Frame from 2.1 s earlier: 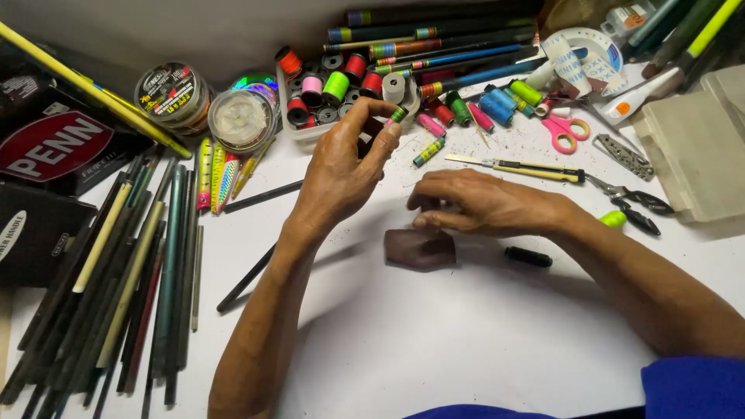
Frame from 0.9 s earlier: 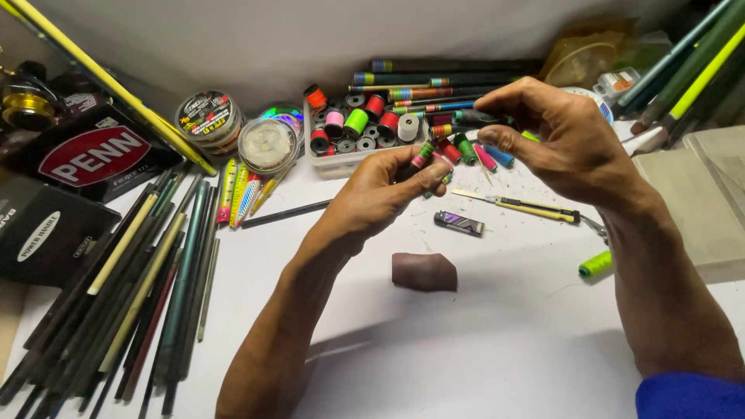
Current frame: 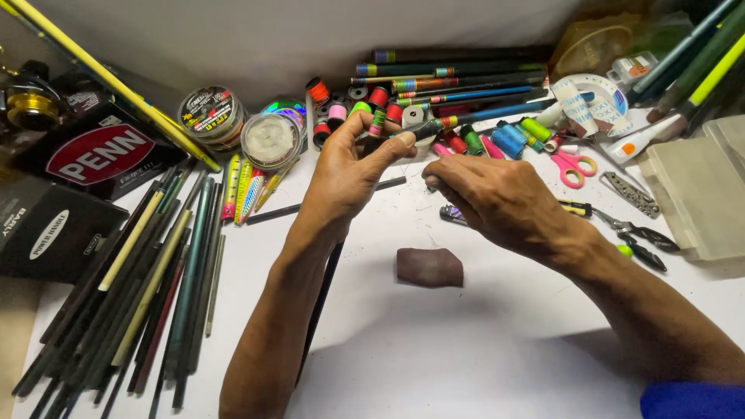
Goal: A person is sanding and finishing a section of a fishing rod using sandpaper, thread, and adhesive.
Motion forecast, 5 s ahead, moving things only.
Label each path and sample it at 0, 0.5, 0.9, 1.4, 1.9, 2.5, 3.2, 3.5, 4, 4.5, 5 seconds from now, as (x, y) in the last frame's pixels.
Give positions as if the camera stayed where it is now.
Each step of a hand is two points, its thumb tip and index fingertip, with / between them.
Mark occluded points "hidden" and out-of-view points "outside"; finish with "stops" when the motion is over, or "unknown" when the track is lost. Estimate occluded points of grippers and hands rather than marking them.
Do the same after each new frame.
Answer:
black rod section with green and pink wrapped tip: (332, 265) (351, 265) (366, 267) (374, 269) (372, 271) (379, 269) (347, 245) (342, 253) (333, 218) (323, 218) (324, 216)
brown sandpaper piece: (430, 268) (430, 268) (430, 268) (430, 268) (430, 268) (430, 268) (421, 266) (421, 262) (445, 125) (437, 135) (438, 132)
dark green thread spool: (435, 183) (445, 153) (454, 149) (457, 160) (456, 179) (464, 149) (532, 136) stops
left hand: (415, 137)/(400, 128) (430, 153)/(419, 159) (437, 151)/(419, 153) (439, 151)/(427, 160) (443, 164)/(426, 177) (443, 146)/(442, 155) (398, 133)/(408, 134) (408, 136)/(414, 124) (436, 150)/(430, 143) (426, 152)/(425, 148) (434, 157)/(432, 149)
right hand: (434, 183)/(432, 180) (464, 171)/(483, 176) (465, 194)/(482, 199) (464, 204)/(453, 201) (472, 149)/(475, 149) (477, 160)/(470, 135) (434, 282)/(433, 255) (443, 267)/(431, 251) (457, 140)/(436, 134) (442, 163)/(426, 129) (452, 159)/(434, 134)

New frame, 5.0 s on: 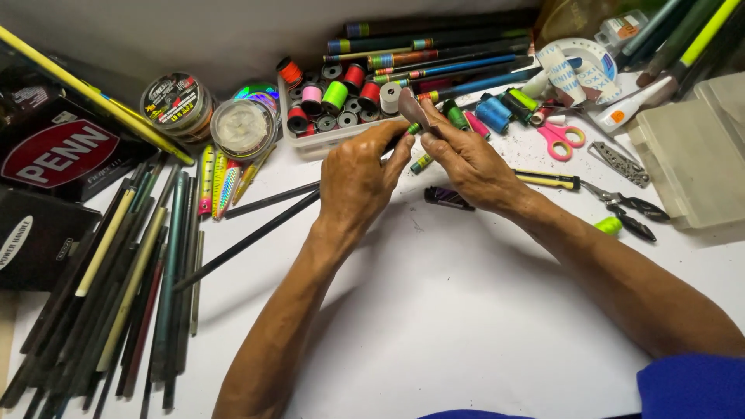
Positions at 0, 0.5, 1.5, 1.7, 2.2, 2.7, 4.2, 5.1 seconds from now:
black rod section with green and pink wrapped tip: (298, 207) (289, 210) (280, 211) (278, 214) (286, 208) (287, 214) (295, 217) (292, 219)
brown sandpaper piece: (413, 109) (407, 108) (408, 108) (405, 108) (434, 84) (410, 113) stops
left hand: (410, 137)/(409, 129) (405, 134)/(403, 127) (398, 132)/(394, 123) (402, 131)/(394, 123) (400, 129)/(390, 121) (401, 131)/(391, 127) (409, 132)/(404, 126) (409, 137)/(402, 131)
right hand: (430, 138)/(411, 112) (422, 132)/(399, 107) (423, 137)/(400, 114) (416, 138)/(397, 93) (448, 110)/(438, 71) (422, 141)/(406, 102) (421, 132)/(400, 97) (423, 134)/(404, 103)

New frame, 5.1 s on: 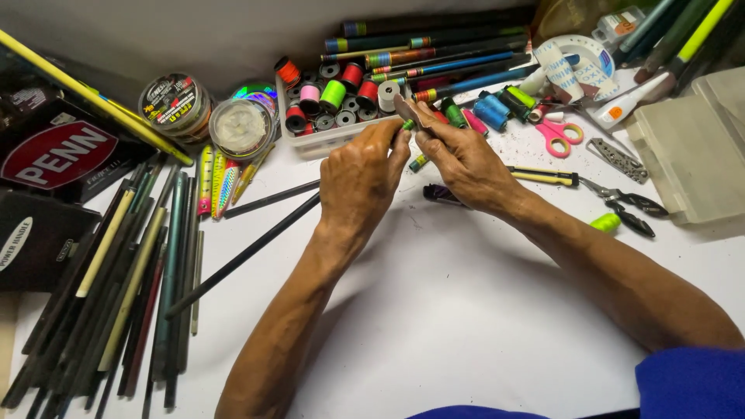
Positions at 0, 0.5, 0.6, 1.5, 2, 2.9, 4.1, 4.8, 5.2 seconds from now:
brown sandpaper piece: (406, 112) (408, 113) (407, 111) (408, 113) (407, 114) (425, 97) (410, 112) stops
right hand: (421, 132)/(401, 101) (420, 138)/(398, 108) (418, 135)/(397, 101) (420, 138)/(401, 106) (421, 136)/(399, 103) (436, 118)/(428, 82) (419, 128)/(400, 98) stops

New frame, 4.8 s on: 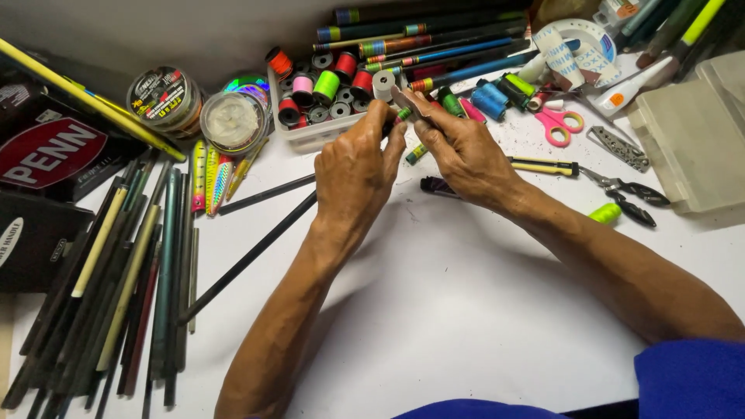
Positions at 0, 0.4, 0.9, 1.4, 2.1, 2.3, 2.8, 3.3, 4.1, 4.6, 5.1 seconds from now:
right hand: (417, 121)/(397, 90) (417, 123)/(398, 93) (415, 124)/(397, 92) (417, 125)/(398, 94) (417, 125)/(397, 95) (417, 124)/(398, 94) (417, 125)/(396, 95) (429, 112)/(407, 82) (419, 126)/(399, 94) stops

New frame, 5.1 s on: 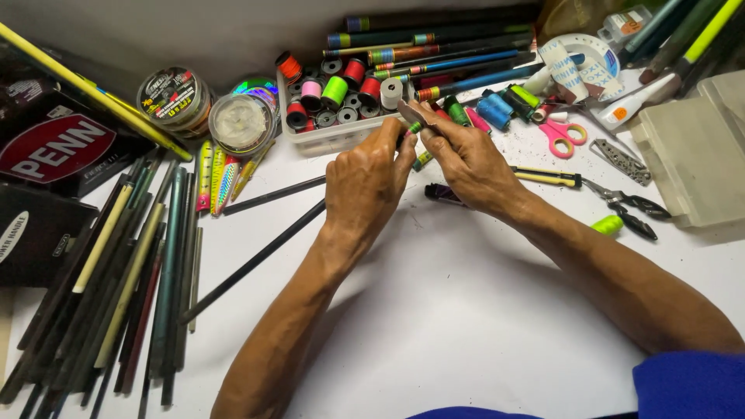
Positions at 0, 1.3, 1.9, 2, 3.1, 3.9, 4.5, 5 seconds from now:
brown sandpaper piece: (412, 114) (413, 116) (423, 110) (428, 100) (416, 113) stops
left hand: (413, 138)/(400, 140) (408, 136)/(401, 139) (394, 126)/(388, 123) (399, 127)/(388, 127) (404, 133)/(395, 132) (410, 140)/(404, 138) (407, 134)/(402, 135) (407, 133)/(401, 135)
right hand: (425, 129)/(404, 101) (426, 131)/(404, 104) (443, 116)/(421, 84) (439, 117)/(427, 80) (423, 131)/(401, 96) (427, 126)/(401, 97) (426, 128)/(401, 94) (429, 136)/(402, 101)

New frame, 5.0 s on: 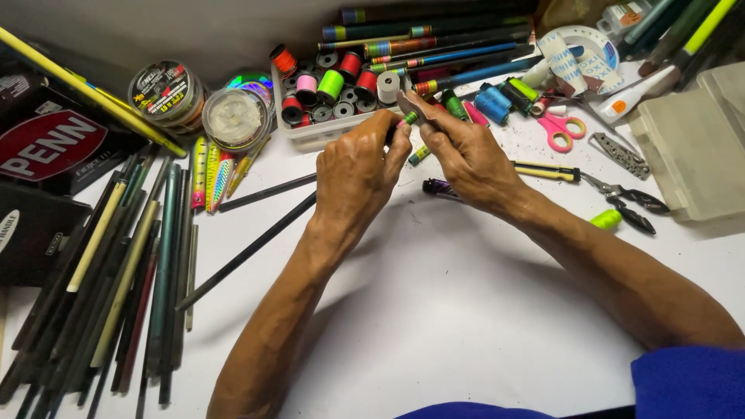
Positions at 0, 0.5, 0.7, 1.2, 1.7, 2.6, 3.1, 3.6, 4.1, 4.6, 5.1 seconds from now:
brown sandpaper piece: (414, 107) (415, 104) (425, 86) (414, 109) (413, 110) (428, 92) (415, 107) stops
right hand: (427, 130)/(400, 94) (429, 131)/(401, 94) (435, 110)/(426, 65) (423, 126)/(398, 91) (423, 127)/(396, 90) (437, 113)/(427, 73) (425, 129)/(407, 85) (431, 140)/(404, 99) (432, 143)/(402, 102) (438, 124)/(410, 83) (427, 133)/(397, 92)

